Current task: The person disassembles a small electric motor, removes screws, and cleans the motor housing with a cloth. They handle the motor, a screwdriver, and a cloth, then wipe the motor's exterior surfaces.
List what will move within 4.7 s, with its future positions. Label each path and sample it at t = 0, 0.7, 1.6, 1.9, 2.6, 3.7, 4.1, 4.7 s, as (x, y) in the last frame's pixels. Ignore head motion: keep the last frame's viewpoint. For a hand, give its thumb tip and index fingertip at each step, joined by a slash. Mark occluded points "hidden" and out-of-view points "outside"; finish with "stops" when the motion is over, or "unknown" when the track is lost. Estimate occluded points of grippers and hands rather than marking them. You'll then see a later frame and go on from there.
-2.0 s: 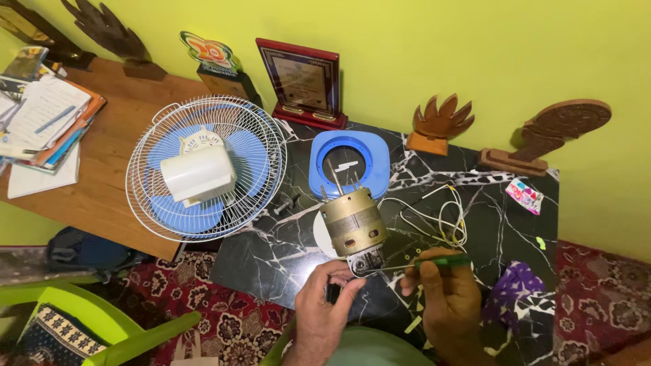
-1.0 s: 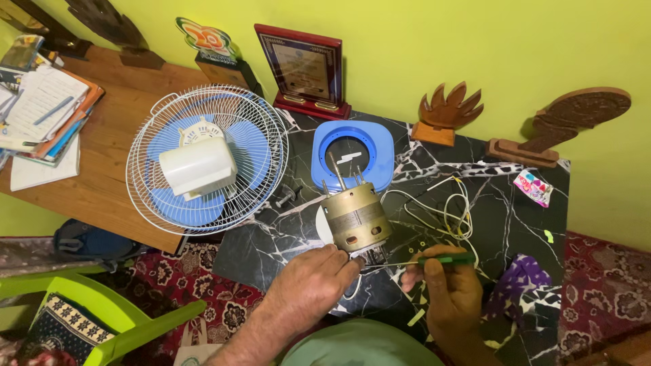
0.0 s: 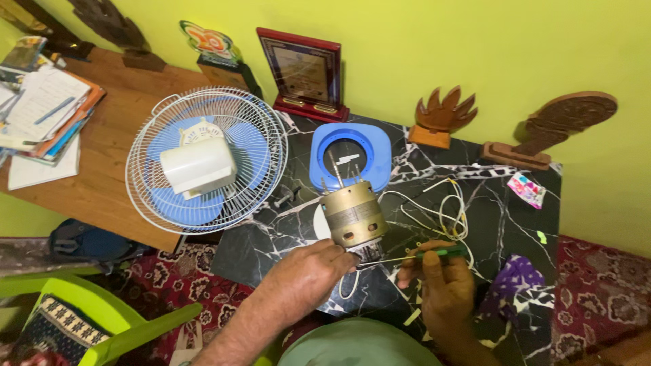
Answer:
green-handled screwdriver: (418, 255) (424, 254) (474, 239) (452, 246) (431, 251) (439, 250) (471, 256) (452, 241)
left hand: (337, 274)/(348, 262) (353, 277)/(352, 265) (378, 318)/(378, 307) (359, 292)/(362, 289) (378, 276)/(380, 275) (402, 244)/(405, 246) (437, 236)/(437, 235) (417, 235)/(417, 233)
right hand: (432, 257)/(424, 247) (433, 254)/(423, 246) (489, 237)/(479, 236) (446, 244)/(440, 252) (427, 254)/(432, 255) (439, 258)/(438, 260) (466, 264)/(463, 267) (448, 250)/(447, 255)

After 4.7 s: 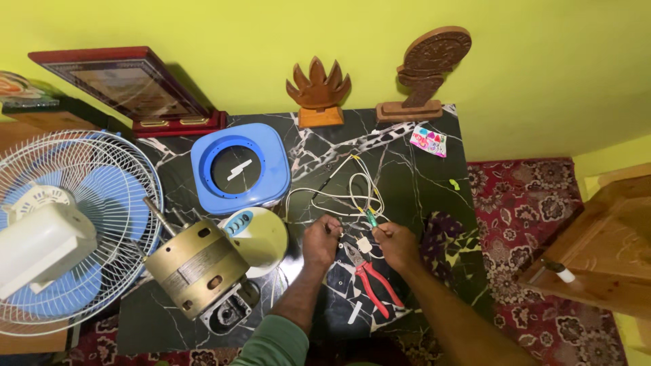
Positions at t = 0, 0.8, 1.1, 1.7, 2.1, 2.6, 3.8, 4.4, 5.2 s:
green-handled screwdriver: (372, 223) (352, 226) stops
purple patterned cloth: (441, 242) (419, 244) (345, 263) (326, 257) (313, 256) (161, 279) (144, 262) (84, 271) (159, 272)
brass-coloured fan motor on its stand: (197, 268) (197, 268) (197, 268) (197, 268) (197, 268) (184, 285) (188, 262) (167, 262) (196, 266)
left hand: (339, 228)/(338, 225) (350, 269)/(356, 273) (353, 262)/(378, 264) (330, 259)/(349, 263) (304, 302)/(318, 301) (152, 241)/(189, 224) (188, 212)/(198, 195) (192, 216)/(203, 199) (183, 210)/(198, 199)
right hand: (374, 230)/(375, 235) (429, 236)/(435, 228) (364, 271)/(368, 252) (337, 281)/(340, 261) (327, 233)/(318, 218) (178, 276)/(167, 260) (171, 243)/(162, 224) (119, 271)/(118, 256) (176, 262)/(186, 234)

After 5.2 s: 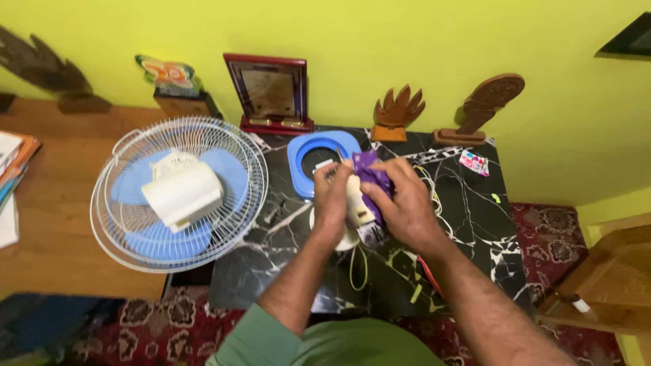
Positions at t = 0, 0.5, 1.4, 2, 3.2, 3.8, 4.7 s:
purple patterned cloth: (372, 183) (392, 185) (386, 172) (366, 166) (382, 169) (398, 163) (448, 170)
brass-coloured fan motor on its stand: (360, 200) (358, 197) (357, 193) (357, 192) (368, 193) (386, 187) (422, 189)
left hand: (347, 162)/(339, 163) (347, 161)/(338, 162) (338, 162)/(349, 166) (339, 163)/(350, 169) (347, 163)/(356, 171) (368, 156)/(374, 162) (320, 199)/(322, 189)
right hand: (367, 186)/(373, 169) (382, 186)/(385, 173) (384, 185)/(375, 172) (381, 195)/(365, 178) (381, 181)/(376, 168) (385, 179)/(391, 160) (418, 179)/(427, 168)

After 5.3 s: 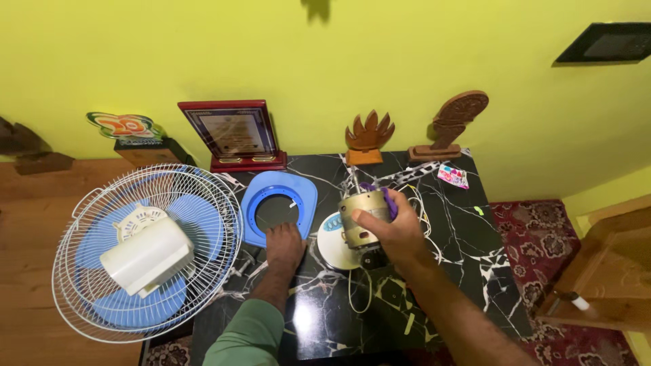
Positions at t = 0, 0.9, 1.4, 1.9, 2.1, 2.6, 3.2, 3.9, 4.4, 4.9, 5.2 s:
purple patterned cloth: (388, 200) (346, 186) (366, 199) (386, 174) (363, 182) (354, 184) (356, 193) (366, 216) (362, 224) (377, 208) (351, 233)
brass-coloured fan motor on its stand: (366, 219) (348, 207) (361, 214) (365, 225) (365, 225) (351, 211) (354, 218) (353, 223) (352, 223) (353, 216) (349, 216)
left hand: (304, 241)/(292, 230) (346, 182)/(314, 168) (352, 195)/(344, 172) (352, 197)/(325, 155) (350, 201)/(336, 167) (348, 199)/(336, 174) (342, 206)/(338, 179) (339, 209)/(335, 183) (342, 209)/(341, 186) (343, 206)/(331, 181) (348, 201)/(315, 181)
right hand: (358, 213)/(371, 195) (368, 209)/(354, 184) (369, 220)/(370, 189) (397, 198)/(394, 171) (375, 200)/(371, 179) (360, 194)/(356, 176) (358, 206)/(346, 179) (366, 223)/(368, 206) (375, 246)/(365, 218) (373, 208)/(371, 202) (360, 246)/(354, 235)

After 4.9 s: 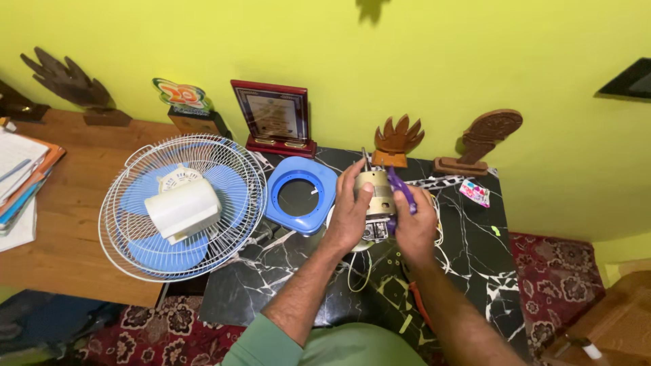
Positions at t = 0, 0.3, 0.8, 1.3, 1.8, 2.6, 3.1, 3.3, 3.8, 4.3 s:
purple patterned cloth: (400, 193) (371, 208) (381, 181) (364, 167) (372, 168) (370, 166) (381, 178) (383, 176) (380, 177) (378, 174)
brass-coloured fan motor on its stand: (375, 194) (372, 193) (375, 200) (363, 186) (373, 190) (376, 190) (374, 191) (375, 190) (372, 192) (369, 190)
left hand: (368, 183)/(361, 160) (373, 181)/(345, 160) (370, 181)/(371, 168) (373, 178)/(349, 156) (368, 173)/(366, 151) (370, 178)/(358, 145) (365, 179)/(358, 146) (365, 180)/(362, 148) (365, 178)/(367, 154) (370, 180)/(349, 157)
right hand: (395, 191)/(394, 187) (377, 222)/(373, 210) (384, 184)/(385, 174) (373, 177)/(373, 155) (380, 179)/(376, 156) (381, 182)/(372, 165) (378, 188)/(379, 174) (380, 183)/(385, 168) (380, 187)/(381, 168) (380, 185)/(379, 168)

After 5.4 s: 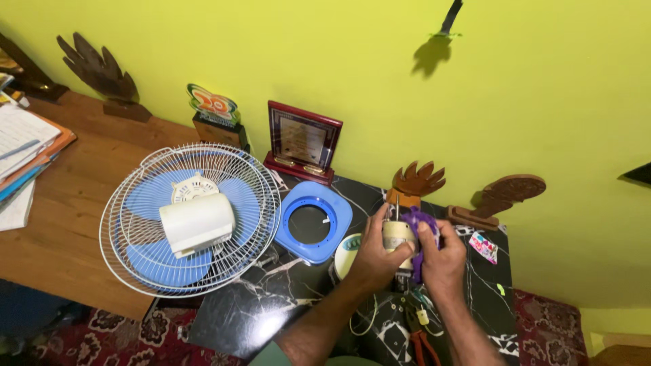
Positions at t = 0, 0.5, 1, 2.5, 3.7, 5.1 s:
purple patterned cloth: (421, 234) (417, 262) (420, 271) (391, 318) (373, 328) (356, 277)
left hand: (407, 247)/(383, 206) (407, 244)/(384, 209) (405, 242)/(387, 210) (400, 242)/(382, 217) (355, 286)/(358, 286) (363, 270)/(361, 264)
right hand: (421, 224)/(418, 226) (410, 231)/(396, 230) (422, 260)/(417, 255) (395, 314)/(399, 307) (381, 337)/(373, 310) (421, 243)/(424, 242)

